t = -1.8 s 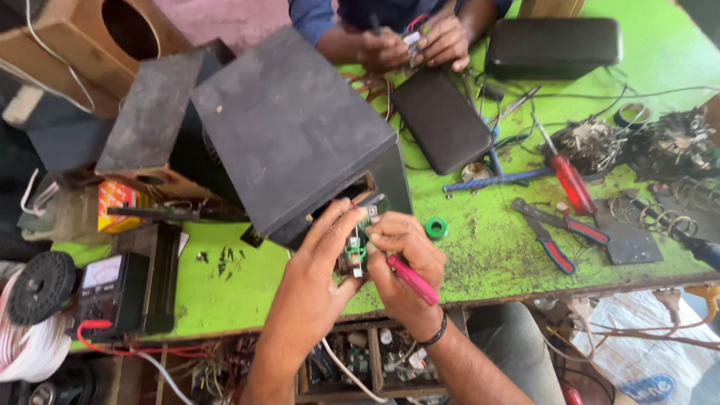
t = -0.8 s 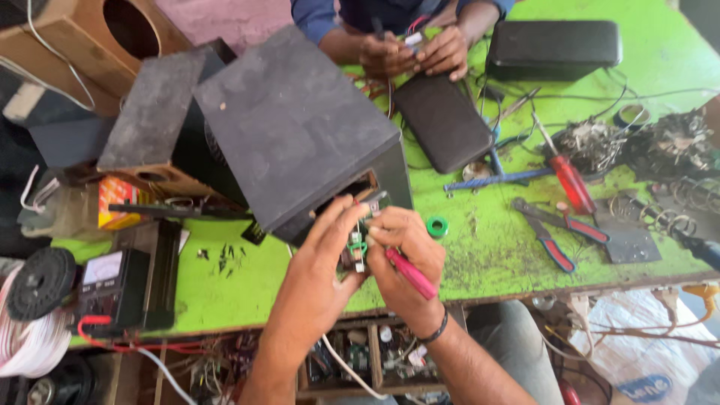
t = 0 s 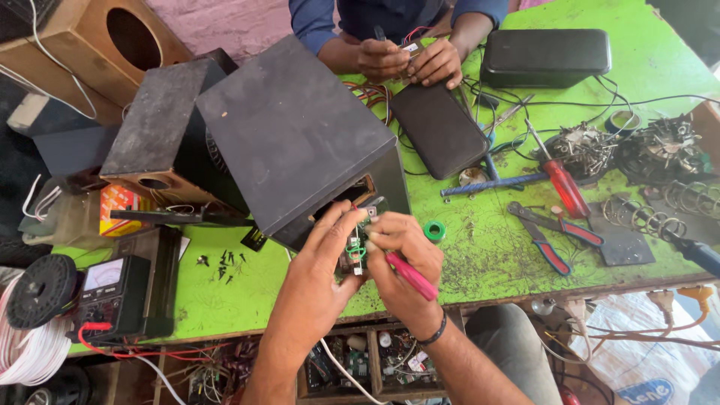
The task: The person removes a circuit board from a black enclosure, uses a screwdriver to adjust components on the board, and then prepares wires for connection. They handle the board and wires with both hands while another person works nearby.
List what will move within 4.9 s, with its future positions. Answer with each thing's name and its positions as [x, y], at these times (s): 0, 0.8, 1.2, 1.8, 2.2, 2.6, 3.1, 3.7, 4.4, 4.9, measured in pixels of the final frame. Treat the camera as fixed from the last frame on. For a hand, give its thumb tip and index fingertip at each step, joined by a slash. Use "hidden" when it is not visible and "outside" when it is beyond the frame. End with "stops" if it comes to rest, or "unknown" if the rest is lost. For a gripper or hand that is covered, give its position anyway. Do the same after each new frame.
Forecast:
pink-handled screwdriver: [407, 272] [409, 269] [400, 276] [411, 272] [423, 271] [431, 283] [423, 280] [406, 281] [400, 284] [397, 286]
left hand: [364, 276]/[358, 209] [367, 278]/[358, 210] [365, 274]/[359, 209] [367, 280]/[360, 210] [371, 279]/[357, 208] [368, 284]/[356, 213] [362, 292]/[360, 227] [356, 293]/[355, 221] [351, 293]/[359, 220] [353, 288]/[361, 219]
right hand: [370, 241]/[376, 239] [372, 242]/[376, 240] [368, 243]/[371, 239] [373, 243]/[378, 239] [377, 243]/[380, 240] [393, 252]/[399, 246] [382, 256]/[394, 250] [366, 247]/[377, 243] stops

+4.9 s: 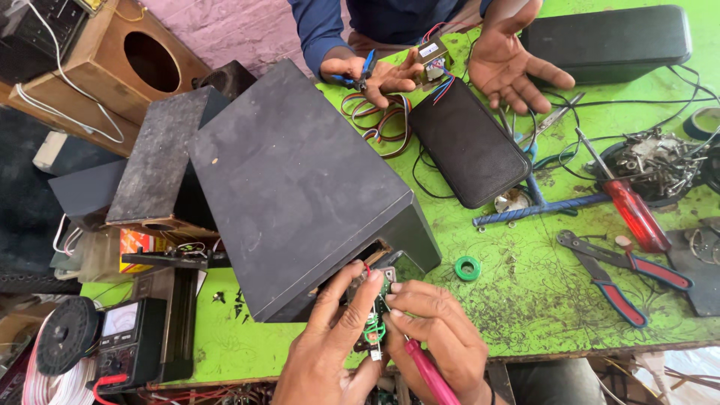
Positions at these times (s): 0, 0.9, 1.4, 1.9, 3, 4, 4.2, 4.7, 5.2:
pink-handled screwdriver: [428, 368] [426, 370] [424, 365] [426, 371] [419, 379] [413, 379] stops

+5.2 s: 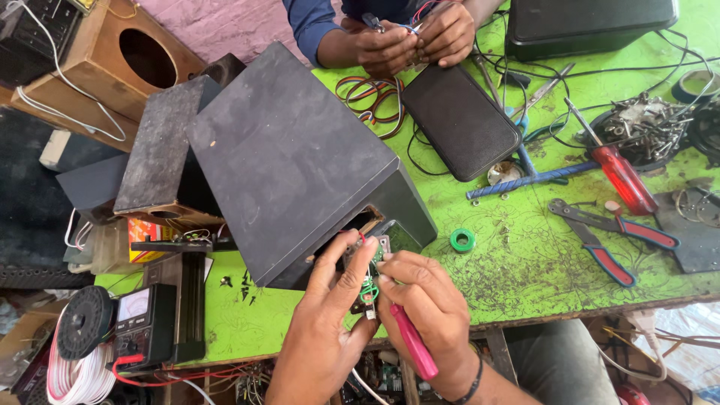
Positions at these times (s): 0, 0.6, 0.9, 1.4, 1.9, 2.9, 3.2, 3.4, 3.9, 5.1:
pink-handled screwdriver: [409, 335] [406, 331] [405, 332] [404, 327] [413, 334] [398, 319] [405, 331] [407, 329] [400, 319] [404, 328]

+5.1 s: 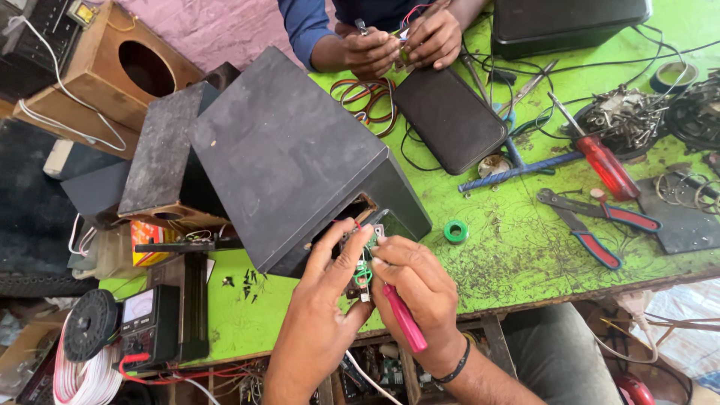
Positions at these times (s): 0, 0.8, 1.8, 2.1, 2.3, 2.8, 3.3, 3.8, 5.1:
pink-handled screwdriver: [402, 312] [397, 309] [413, 305] [405, 316] [402, 311] [537, 249] [512, 243] [487, 203] [487, 203]
green circuit board: [363, 262] [364, 262] [364, 259] [359, 261] [361, 258] [371, 259] [371, 259] [367, 241] [367, 241]
left hand: [371, 303]/[366, 228] [369, 303]/[367, 227] [367, 301]/[365, 224] [371, 298]/[364, 220] [376, 296]/[365, 217] [388, 298]/[362, 218] [383, 301]/[349, 256] [439, 385]/[445, 401] [22, 377]/[65, 374]
right hand: [375, 270]/[378, 263] [377, 265]/[378, 260] [376, 263]/[385, 259] [373, 273]/[372, 258] [374, 281]/[371, 253] [498, 233]/[498, 223] [504, 234]/[522, 206] [529, 215]/[531, 213] [467, 230]/[465, 222]

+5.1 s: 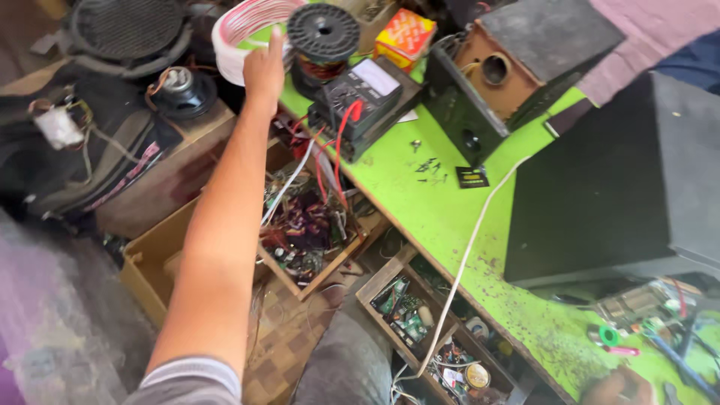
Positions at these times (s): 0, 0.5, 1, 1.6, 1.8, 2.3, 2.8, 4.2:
black spool of multicolored wire: [323, 43] hidden hidden [386, 223] [377, 295] [384, 369] [376, 284] [354, 253]
right hand: [623, 357]/[623, 350] [620, 352]/[632, 347] [580, 344]/[631, 336] [463, 311]/[449, 300] [498, 323]/[537, 294] [489, 293]/[470, 282] [451, 332]/[407, 295] [386, 340]/[399, 317]

